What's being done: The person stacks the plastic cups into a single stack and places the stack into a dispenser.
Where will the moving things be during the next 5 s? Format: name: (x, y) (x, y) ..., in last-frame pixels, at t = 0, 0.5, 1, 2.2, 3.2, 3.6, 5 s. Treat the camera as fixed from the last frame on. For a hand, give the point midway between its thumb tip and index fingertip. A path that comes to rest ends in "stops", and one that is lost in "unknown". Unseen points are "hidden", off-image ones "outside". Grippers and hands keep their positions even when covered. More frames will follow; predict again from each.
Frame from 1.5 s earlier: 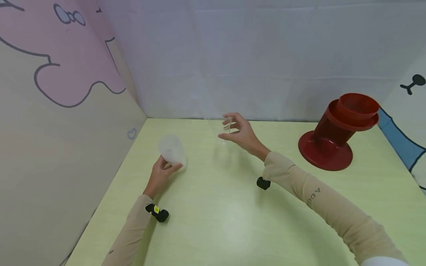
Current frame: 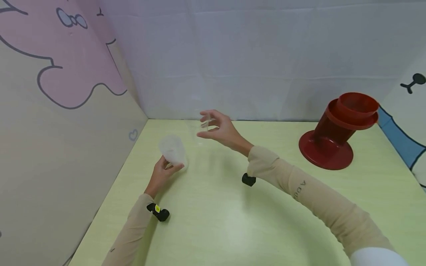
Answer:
single clear plastic cup: (198, 130) (184, 130) (172, 133) (170, 145) hidden hidden hidden
stack of translucent plastic cups: (174, 153) (173, 153) (173, 153) (172, 151) (181, 148) (188, 146) (222, 145)
left hand: (178, 158) (178, 158) (177, 157) (177, 158) (184, 153) (192, 151) (223, 152)
right hand: (198, 124) (186, 123) (174, 123) (169, 142) (179, 138) (188, 136) (225, 136)

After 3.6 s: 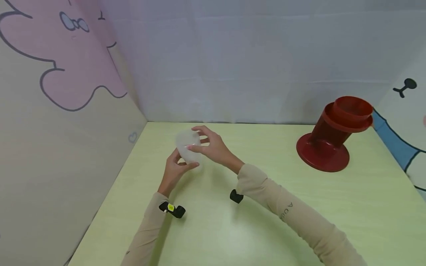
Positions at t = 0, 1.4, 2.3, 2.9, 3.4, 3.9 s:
stack of translucent plastic cups: (189, 148) (223, 147) (248, 146) (261, 142) (270, 141) (282, 138)
left hand: (192, 153) (224, 154) (247, 154) (259, 153) (268, 152) (279, 150)
right hand: (189, 138) (225, 138) (253, 138) (267, 135) (277, 135) (288, 131)

